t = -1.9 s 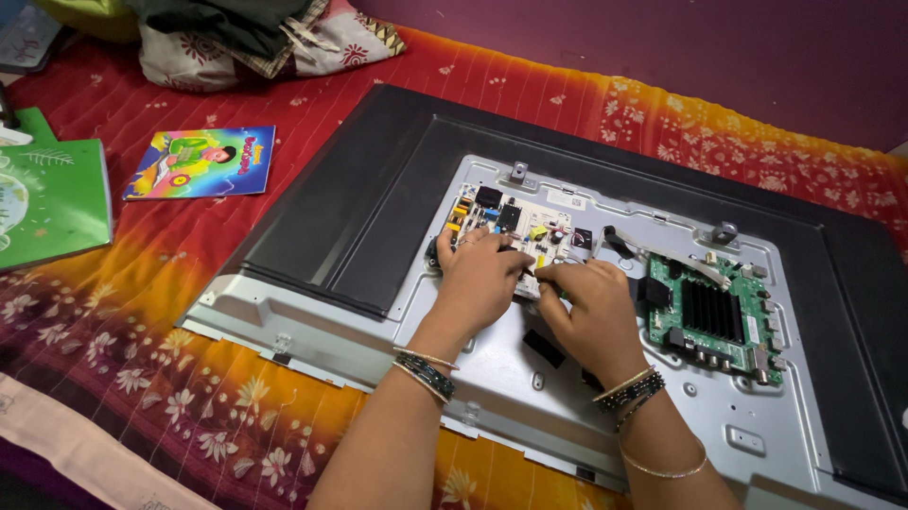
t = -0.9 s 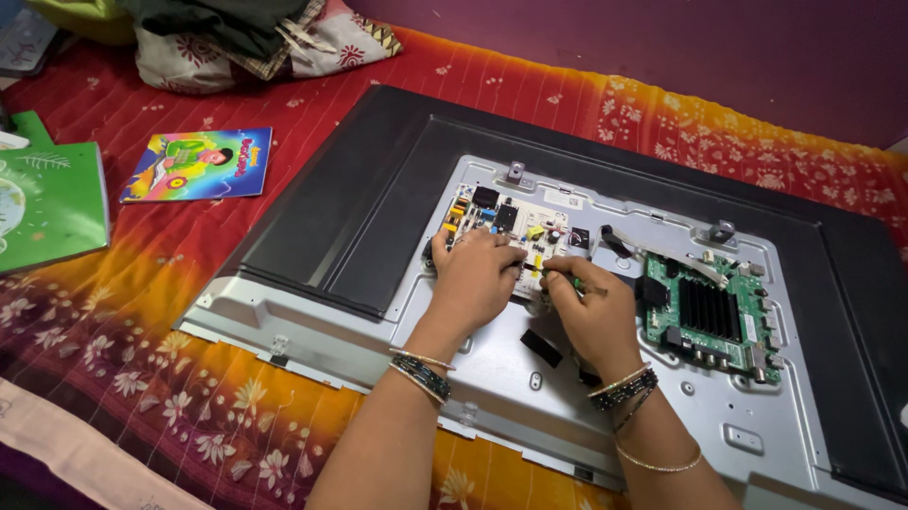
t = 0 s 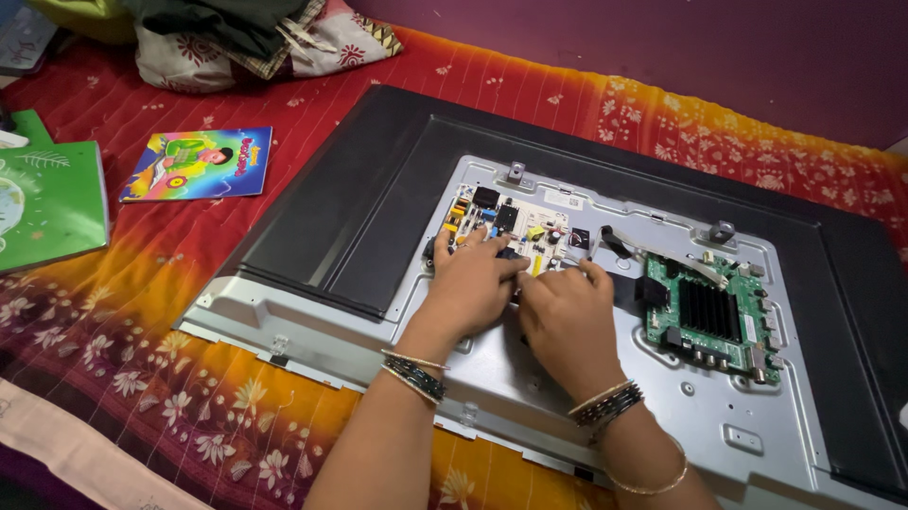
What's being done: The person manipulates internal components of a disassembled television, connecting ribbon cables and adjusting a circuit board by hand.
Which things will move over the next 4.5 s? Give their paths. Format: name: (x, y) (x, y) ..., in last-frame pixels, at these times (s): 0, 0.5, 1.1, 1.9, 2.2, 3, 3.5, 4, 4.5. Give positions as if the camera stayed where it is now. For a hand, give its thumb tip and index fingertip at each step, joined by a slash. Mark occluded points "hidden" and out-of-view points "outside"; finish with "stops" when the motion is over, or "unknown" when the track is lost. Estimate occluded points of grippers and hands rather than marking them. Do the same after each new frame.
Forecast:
small green-handled screwdriver: (583, 280) (598, 275) (575, 279) (570, 284) (548, 301) (578, 281) (574, 281) (573, 282) (548, 295)
left hand: (510, 280)/(523, 266) (503, 270)/(525, 241) (511, 273)/(523, 259) (509, 270)/(522, 252) (509, 271)/(525, 262) (502, 266)/(518, 247) (508, 268)/(521, 256) (511, 268)/(523, 260) (510, 279)/(523, 265)
right hand: (523, 300)/(522, 280) (567, 269)/(561, 255) (555, 276)/(555, 263) (549, 278)/(549, 269) (531, 287)/(533, 275) (554, 274)/(552, 261) (552, 275)/(550, 262) (552, 276)/(550, 264) (533, 288)/(535, 277)

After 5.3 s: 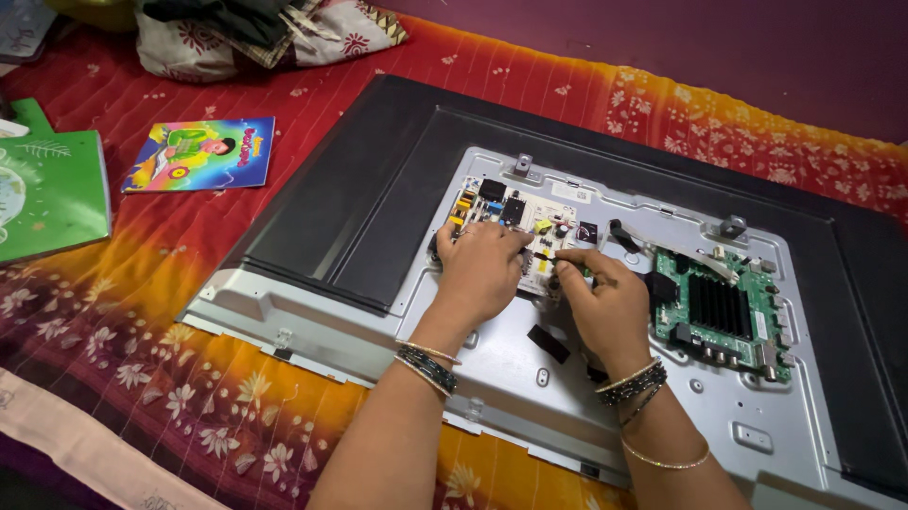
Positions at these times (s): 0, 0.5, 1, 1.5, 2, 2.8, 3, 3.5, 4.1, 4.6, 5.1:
small green-handled screwdriver: (586, 273) (565, 280) (574, 277) (583, 270) (573, 275) (604, 267) (597, 274) (579, 280) stops
right hand: (563, 268)/(562, 254) (546, 270)/(546, 259) (552, 270)/(552, 256) (559, 264)/(560, 247) (553, 269)/(553, 255) (576, 260)/(573, 249) (573, 265)/(566, 256) (557, 275)/(555, 265) (554, 276)/(552, 267) stops

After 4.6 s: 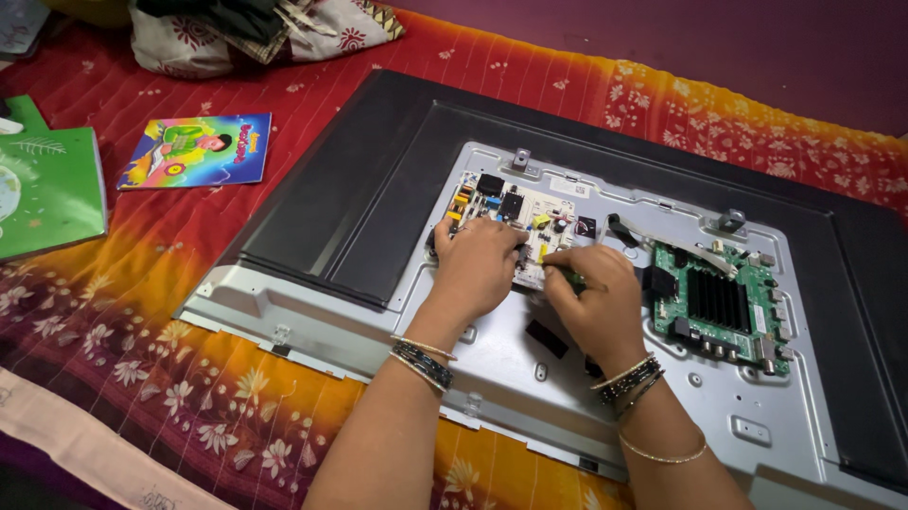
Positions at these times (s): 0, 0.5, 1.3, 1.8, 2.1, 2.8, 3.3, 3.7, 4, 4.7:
small green-handled screwdriver: (570, 278) (573, 278) (574, 279) (576, 289) (571, 289) (572, 280) (564, 287) (564, 290) (591, 276) (573, 283)
left hand: (509, 251)/(523, 240) (517, 255)/(524, 245) (520, 258)/(526, 245) (526, 260)/(527, 245) (524, 259)/(527, 243) (519, 257)/(524, 249) (516, 274)/(531, 260) (519, 273)/(530, 264) (514, 264)/(529, 251) (515, 269)/(530, 258)
right hand: (550, 274)/(550, 265) (551, 274)/(553, 268) (554, 274)/(553, 268) (552, 291)/(548, 275) (548, 293)/(543, 273) (550, 280)/(546, 263) (546, 285)/(543, 272) (544, 287)/(540, 271) (566, 268)/(562, 256) (548, 279)/(546, 264)

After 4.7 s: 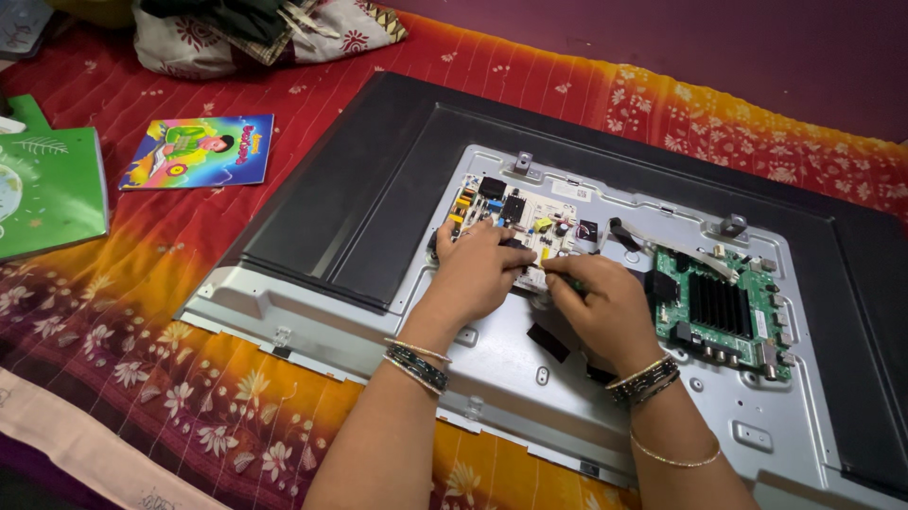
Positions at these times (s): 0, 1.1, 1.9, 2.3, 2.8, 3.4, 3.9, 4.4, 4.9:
left hand: (516, 270)/(531, 259) (512, 267)/(527, 252) (516, 276)/(529, 260) (517, 269)/(532, 240) (517, 272)/(531, 252) (519, 272)/(530, 255) (517, 270)/(528, 224) (518, 266)/(531, 253) (519, 268)/(530, 255)
right hand: (549, 280)/(548, 265) (560, 272)/(553, 258) (545, 285)/(539, 266) (562, 270)/(558, 256) (555, 272)/(554, 262) (544, 285)/(541, 267) (562, 266)/(558, 252) (552, 271)/(550, 260) (545, 283)/(537, 265)

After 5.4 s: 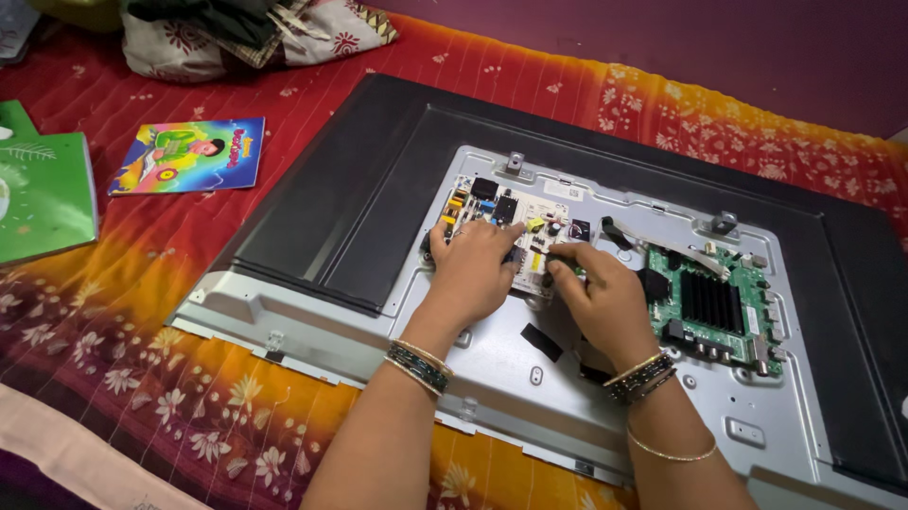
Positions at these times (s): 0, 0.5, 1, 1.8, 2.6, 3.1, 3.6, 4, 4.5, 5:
small green-handled screwdriver: (579, 271) (573, 273) (572, 271) (551, 287) (570, 271) (568, 269) (571, 270) (572, 274) (564, 276) (590, 268)
left hand: (511, 266)/(521, 227) (510, 265)/(522, 247) (512, 263)/(523, 249) (510, 268)/(524, 254) (513, 263)/(522, 246) stops
right hand: (555, 265)/(555, 248) (548, 267)/(546, 254) (548, 267)/(546, 254) (535, 281)/(532, 264) (553, 269)/(546, 252) (554, 269)/(549, 251) (555, 269)/(548, 251) (554, 269)/(546, 254) (547, 273)/(541, 255) (560, 266)/(551, 251)

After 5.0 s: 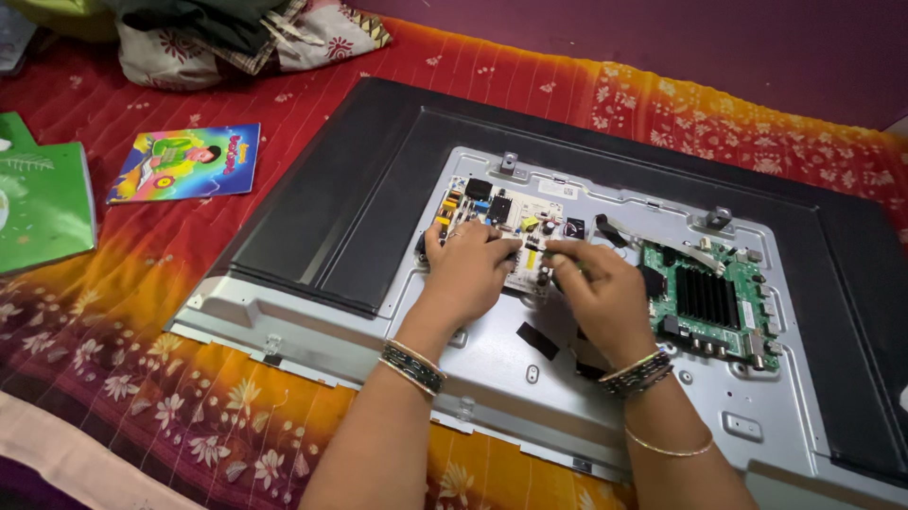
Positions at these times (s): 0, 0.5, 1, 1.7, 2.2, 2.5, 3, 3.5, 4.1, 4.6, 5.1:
small green-handled screwdriver: (582, 266) (567, 274) (563, 276) (562, 278) (543, 299) (576, 277) (563, 281) (572, 272) (554, 285) (545, 287) (564, 276)
left hand: (507, 262)/(516, 246) (504, 271)/(511, 244) (504, 267)/(513, 247) (509, 276)/(520, 260) (504, 282)/(519, 266) (500, 276)/(515, 253) (504, 279)/(517, 260) (508, 276)/(518, 257) (510, 273)/(516, 241) (507, 278)/(509, 240) (507, 287)/(511, 249)
right hand: (552, 265)/(543, 250) (545, 273)/(543, 261) (541, 277)/(538, 264) (542, 278)/(539, 265) (523, 294)/(522, 281) (550, 271)/(544, 260) (540, 277)/(535, 268) (546, 269)/(540, 259) (534, 279)/(530, 265) (525, 289)/(522, 271) (540, 272)/(540, 261)

